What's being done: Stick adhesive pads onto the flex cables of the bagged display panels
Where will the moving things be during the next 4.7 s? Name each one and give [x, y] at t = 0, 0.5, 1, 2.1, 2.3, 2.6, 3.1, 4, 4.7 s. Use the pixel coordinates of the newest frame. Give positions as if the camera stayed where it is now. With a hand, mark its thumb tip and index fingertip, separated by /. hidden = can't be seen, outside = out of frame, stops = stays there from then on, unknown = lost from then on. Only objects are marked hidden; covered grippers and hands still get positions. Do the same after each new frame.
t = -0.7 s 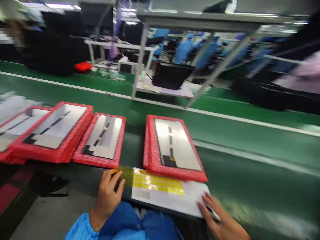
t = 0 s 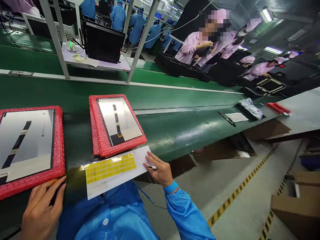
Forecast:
sheet of yellow adhesive pads: [102, 171] [123, 167] [122, 163] [119, 154] stops
white sheet with grey pads: [119, 175] [126, 172] [135, 168] [130, 170] stops
black tweezers with white wrap: [152, 167] [151, 167] [162, 152] [150, 151] [148, 151] [147, 152] [148, 152] [147, 151] [166, 139]
small yellow adhesive pad: hidden hidden hidden hidden hidden hidden hidden [134, 155] [144, 146]
left hand: [66, 188]/[68, 178] [107, 186]/[112, 180] [133, 169]/[135, 159] [133, 168]/[135, 159] [133, 168]/[135, 158] [132, 168]/[136, 159] [132, 168]/[136, 159] [132, 168]/[136, 159] [142, 180]/[145, 176]
right hand: [146, 163]/[145, 158] [146, 164]/[145, 158] [162, 143]/[154, 153] [142, 153]/[141, 152] [140, 153]/[140, 153] [140, 153]/[139, 153] [140, 153]/[139, 153] [140, 153]/[139, 153] [154, 141]/[157, 141]

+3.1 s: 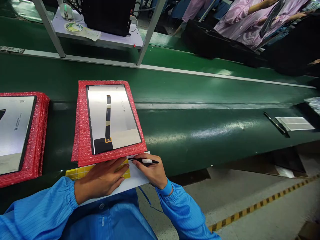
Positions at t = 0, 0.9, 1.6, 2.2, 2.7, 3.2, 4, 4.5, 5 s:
black tweezers with white wrap: [145, 161] [144, 159] [169, 157] [133, 129] [131, 128] [132, 128] [131, 129] [132, 130] [134, 129]
small yellow adhesive pad: hidden [126, 161] [134, 161] [107, 141] [107, 140] stops
left hand: [122, 176]/[128, 166] [122, 176]/[129, 166] [123, 206]/[130, 199] [94, 165]/[102, 149] [93, 164]/[102, 149] [93, 163]/[102, 149] [95, 170]/[106, 148] [100, 174]/[108, 149] [112, 183]/[117, 147]
right hand: [134, 160]/[134, 160] [134, 160]/[133, 160] [150, 158]/[155, 155] [116, 133]/[127, 132] [117, 132]/[125, 131] [117, 132]/[124, 130] [117, 132]/[124, 131] [118, 132]/[125, 131] [120, 129]/[126, 129]

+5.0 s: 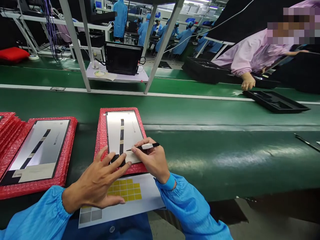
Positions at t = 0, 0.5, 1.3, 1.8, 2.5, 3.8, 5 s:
black tweezers with white wrap: [143, 147] [144, 146] [148, 146] [177, 184] [138, 208] [120, 203] [119, 214]
left hand: [124, 200]/[129, 163] [115, 194]/[127, 167] [121, 194]/[129, 166] [92, 210]/[99, 194] [99, 214]/[104, 193] [98, 210]/[104, 192] [99, 209]/[100, 207]
right hand: [132, 147]/[137, 147] [133, 147]/[137, 147] [137, 147]/[141, 147] [167, 177]/[167, 181] [127, 207]/[128, 204] [108, 204]/[110, 204] [106, 217]/[108, 213]

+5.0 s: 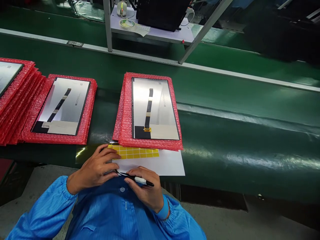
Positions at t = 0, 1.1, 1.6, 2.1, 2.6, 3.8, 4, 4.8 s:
black tweezers with white wrap: [137, 179] [199, 141] [182, 130] [180, 130] stops
small grey adhesive pad: [117, 172] [159, 137] [150, 133] [149, 132] stops
left hand: [117, 171]/[118, 169] [131, 163]/[137, 156] [136, 151]/[146, 139] [136, 148]/[144, 140] [135, 148]/[145, 139] [137, 153]/[146, 139] [137, 153]/[147, 139] [142, 162]/[151, 139]
right hand: [125, 179]/[127, 176] [181, 137]/[189, 138] [167, 129]/[176, 129] [166, 129]/[175, 130] [166, 129]/[174, 129] stops

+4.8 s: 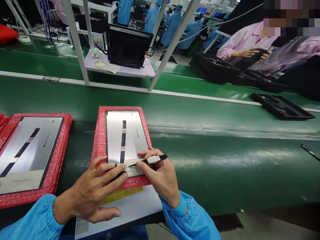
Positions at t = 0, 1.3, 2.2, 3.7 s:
black tweezers with white wrap: [150, 160] [154, 158] [154, 158] [159, 157]
small grey adhesive pad: [122, 167] [121, 167] [121, 167] [116, 171]
left hand: [118, 208]/[126, 176] [106, 201]/[123, 176] [106, 204]/[126, 181] [101, 146]/[92, 155]
right hand: [138, 160]/[145, 160] [142, 156]/[147, 156] [141, 157]/[146, 156] [145, 161]/[157, 167]

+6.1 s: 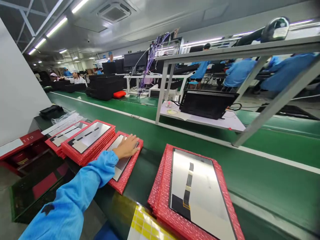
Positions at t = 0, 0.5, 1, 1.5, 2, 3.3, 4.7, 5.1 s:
sheet of yellow adhesive pads: [142, 223] [142, 223] [142, 223] [155, 233] outside [148, 224] stops
white sheet with grey pads: [142, 233] [142, 233] [142, 233] outside outside outside stops
display panel on red bubble bag: [122, 157] [122, 157] [115, 155] stops
left hand: [138, 149]/[138, 141] [140, 148]/[140, 141] [137, 217]/[147, 207] outside/[143, 220] [132, 239]/[142, 225] outside outside outside

